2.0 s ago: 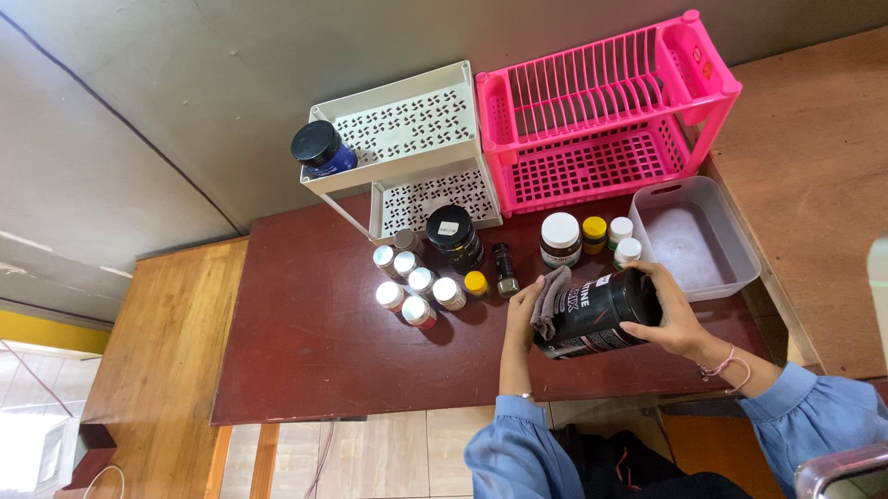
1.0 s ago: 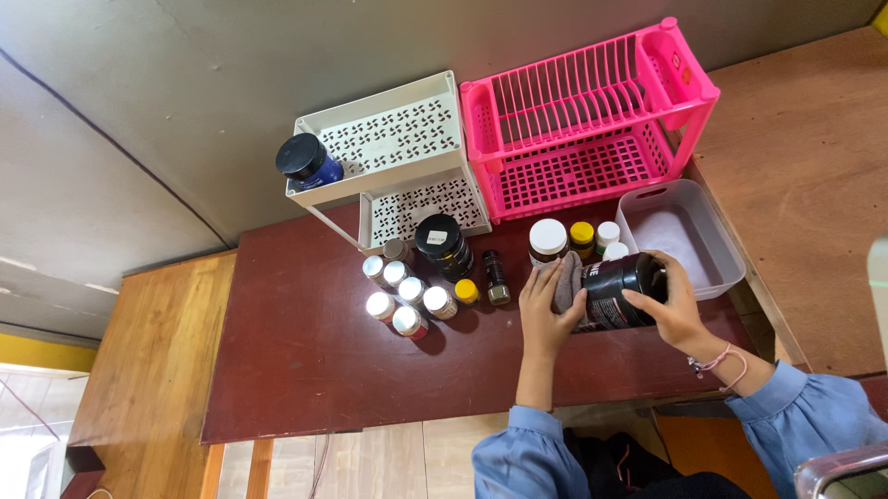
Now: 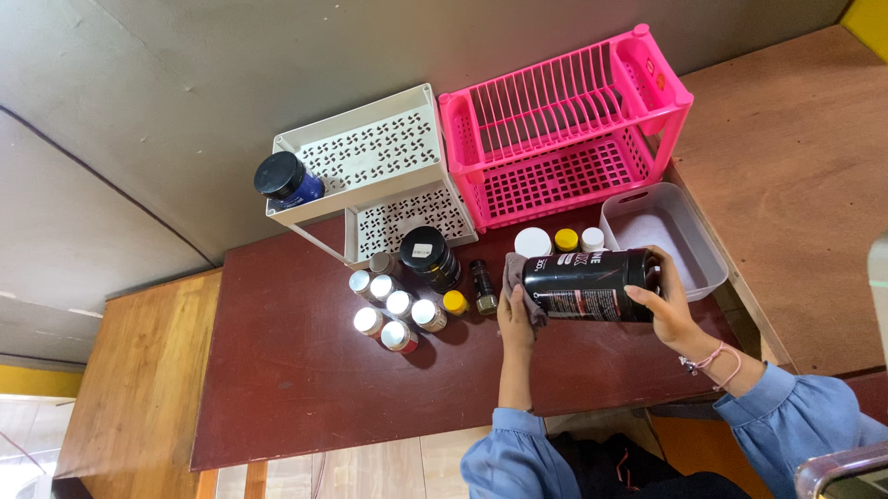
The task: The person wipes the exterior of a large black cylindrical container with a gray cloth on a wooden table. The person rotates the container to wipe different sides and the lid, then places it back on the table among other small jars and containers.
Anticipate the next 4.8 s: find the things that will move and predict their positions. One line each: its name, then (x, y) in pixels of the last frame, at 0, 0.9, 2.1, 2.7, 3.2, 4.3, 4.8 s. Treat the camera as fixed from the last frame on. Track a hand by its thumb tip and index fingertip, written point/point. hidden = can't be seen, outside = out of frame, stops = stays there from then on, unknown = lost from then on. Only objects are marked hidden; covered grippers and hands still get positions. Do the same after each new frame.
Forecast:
large black cylindrical container: (588, 287) (581, 301) (595, 282) (586, 301) (581, 321) (597, 307) (601, 319)
gray cloth: (518, 287) (511, 287) (529, 313) (513, 314) (509, 299) (569, 298) (579, 293)
left hand: (516, 286)/(520, 272) (505, 306)/(522, 294) (524, 318)/(521, 293) (504, 315)/(511, 296) (494, 313)/(509, 297) (586, 319)/(574, 292) (597, 306)/(574, 279)
right hand: (630, 290)/(640, 250) (625, 300)/(624, 257) (650, 275)/(644, 243) (637, 282)/(625, 257) (628, 303)/(612, 270) (598, 340)/(601, 249) (603, 345)/(593, 260)

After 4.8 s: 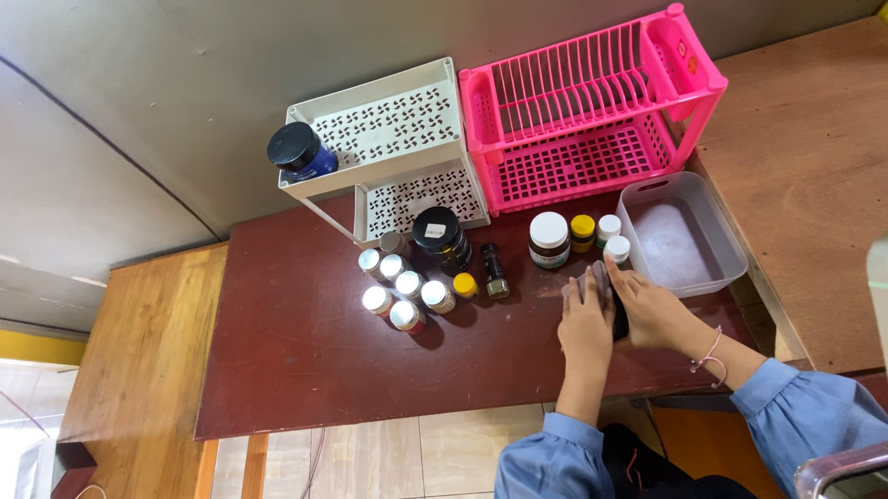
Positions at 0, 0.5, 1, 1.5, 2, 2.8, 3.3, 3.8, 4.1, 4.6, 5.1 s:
large black cylindrical container: (615, 312) (613, 312) (619, 309) (618, 311) (612, 300) (603, 304) (601, 315) (591, 302) (608, 312) (599, 317) (591, 315)
gray cloth: (592, 284) (586, 297) (585, 294) (589, 302) (597, 314) (584, 317) (581, 302) (589, 330) (586, 302) (569, 293) (569, 303)
left hand: (610, 298)/(588, 270) (610, 327)/(611, 298) (608, 317)/(603, 292) (614, 336)/(615, 304) (621, 350)/(619, 315) (611, 353)/(604, 318) (582, 300)/(572, 282) (613, 341)/(597, 320) (602, 309)/(589, 285) (583, 306)/(570, 280) (572, 301)/(560, 283)
right hand: (614, 338)/(610, 251) (613, 342)/(599, 256) (617, 348)/(610, 266) (625, 349)/(605, 277) (631, 348)/(605, 284) (618, 353)/(589, 285) (610, 353)/(594, 279) (620, 345)/(594, 281) (610, 347)/(595, 274) (601, 356)/(595, 281) (595, 354)/(594, 280)

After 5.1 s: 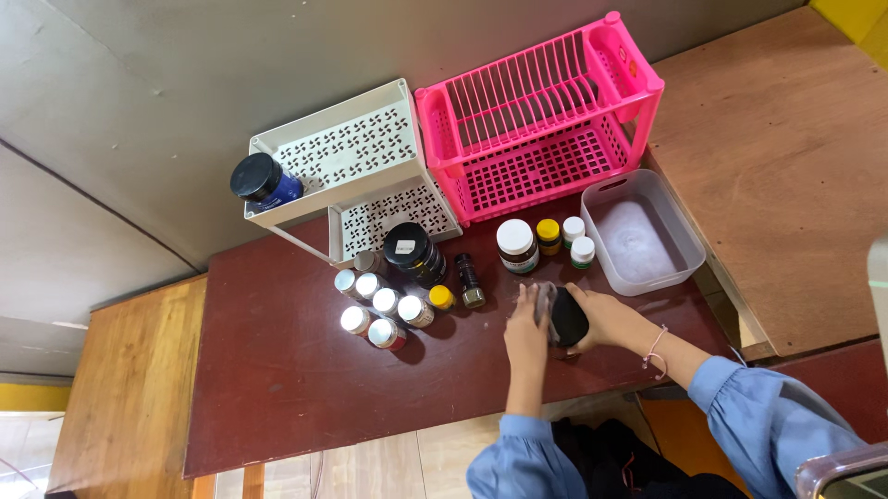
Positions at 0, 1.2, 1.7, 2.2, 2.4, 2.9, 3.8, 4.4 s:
gray cloth: (544, 306) (546, 299) (549, 334) (545, 301) (552, 292) (547, 326) (554, 322) (559, 297)
left hand: (546, 305)/(534, 287) (558, 303)/(547, 285) (572, 346)/(555, 322) (564, 308)/(563, 287) (552, 289)/(541, 282) (568, 334)/(552, 316) (580, 337)/(558, 313) (555, 293)/(546, 279)
right hand: (573, 355)/(567, 282) (578, 356)/(567, 278) (588, 358)/(562, 292) (579, 347)/(573, 278) (579, 354)/(569, 278) (591, 355)/(564, 295) stops

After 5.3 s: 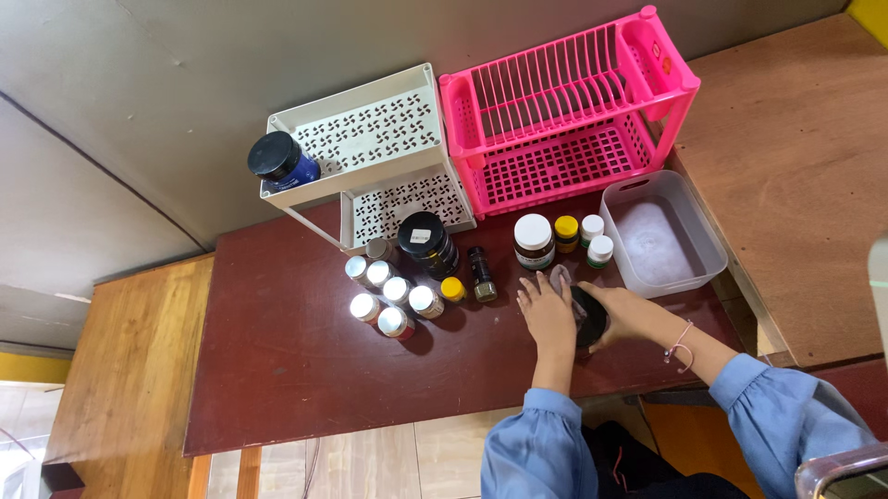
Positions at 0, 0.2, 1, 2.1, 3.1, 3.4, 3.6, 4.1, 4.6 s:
large black cylindrical container: (587, 317) (593, 320) (588, 313) (592, 309) (583, 310) (581, 311) (586, 317) (583, 322) (566, 341)
gray cloth: (561, 286) (560, 302) (570, 302) (569, 301) (566, 322) (561, 317) (563, 298) (559, 291) (514, 333)
left hand: (562, 279)/(537, 272) (585, 319)/(572, 288) (572, 296)/(553, 282) (579, 295)/(559, 278) (595, 336)/(576, 317) (579, 326)/(566, 309) (570, 302)/(557, 290) (561, 287)/(541, 283) (499, 326)/(494, 317)
right hand: (597, 353)/(577, 282) (595, 355)/(570, 289) (594, 349)/(580, 277) (597, 343)/(579, 276) (601, 350)/(574, 286) (597, 351)/(575, 284) (597, 356)/(579, 282) (595, 358)/(570, 272) (577, 379)/(555, 307)

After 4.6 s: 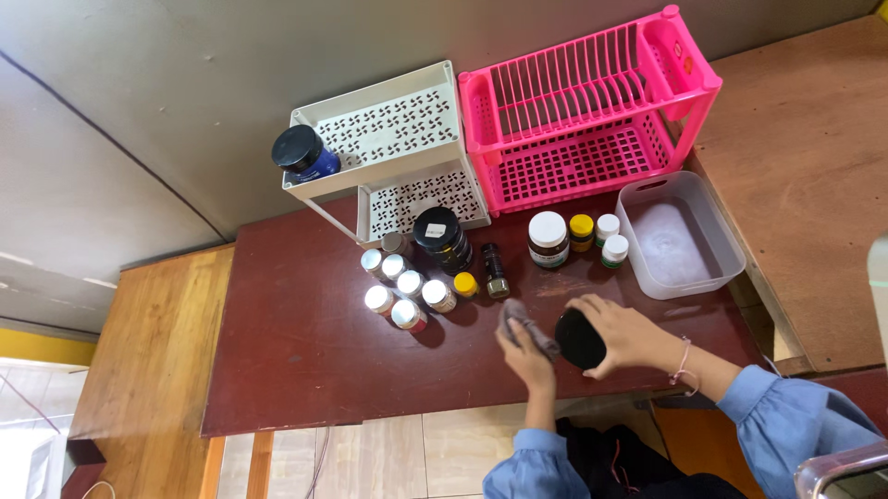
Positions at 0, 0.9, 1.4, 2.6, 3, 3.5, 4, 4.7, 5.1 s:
large black cylindrical container: (580, 338) (613, 302) (621, 305) (607, 295) (590, 305) (587, 321) (588, 297) (595, 287) (593, 295)
gray cloth: (527, 328) (562, 337) (603, 365) (523, 313) (526, 324) (559, 317) (585, 337) (599, 335) (562, 300)
left hand: (513, 322)/(508, 313) (622, 360)/(562, 313) (650, 382)/(624, 353) (541, 323)/(523, 292) (593, 349)/(512, 296) (605, 357)/(571, 298) (613, 346)/(603, 324) (609, 345)/(617, 316) (571, 304)/(579, 277)
right hand: (591, 377)/(570, 304) (655, 249)/(619, 261) (650, 254)/(608, 262) (654, 247)/(628, 249) (619, 263)/(599, 244) (605, 354)/(576, 276) (600, 325)/(594, 269) (600, 306)/(608, 258) (595, 325)/(600, 262)

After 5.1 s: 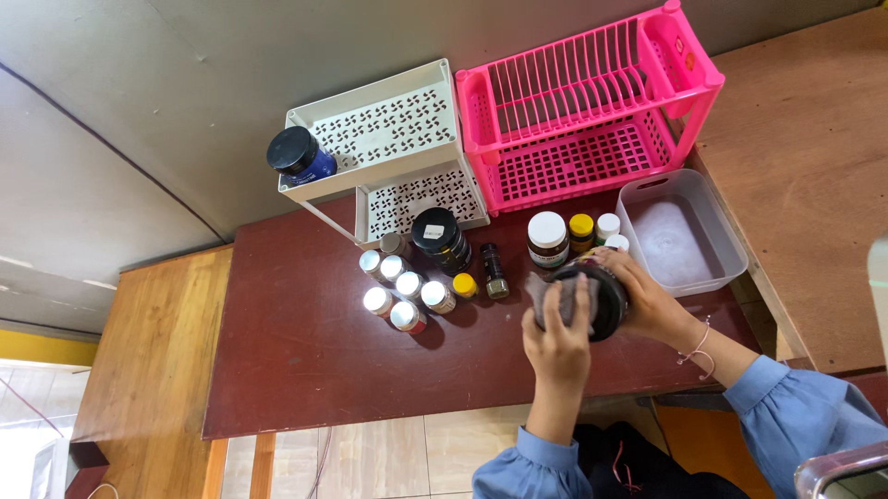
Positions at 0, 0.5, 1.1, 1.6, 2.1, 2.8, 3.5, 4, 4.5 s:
large black cylindrical container: (594, 295) (587, 300) (587, 298) (584, 292) (587, 293) (589, 283) (604, 277) stops
gray cloth: (562, 301) (554, 304) (557, 308) (580, 314) (547, 303) (548, 284) (598, 311) (593, 298) (599, 297)
left hand: (571, 305)/(579, 277) (560, 305)/(567, 279) (567, 304)/(567, 279) (593, 321)/(591, 297) (559, 299)/(543, 279) (553, 285)/(544, 261) (606, 319)/(604, 285) (603, 310)/(595, 272) (597, 323)/(607, 279)
right hand: (595, 325)/(600, 261) (597, 333)/(596, 260) (601, 335)/(596, 259) (600, 328)/(596, 256) (598, 327)/(597, 254) (597, 325)/(602, 247) (616, 317)/(622, 245) (612, 320)/(615, 243) (613, 321)/(611, 243)

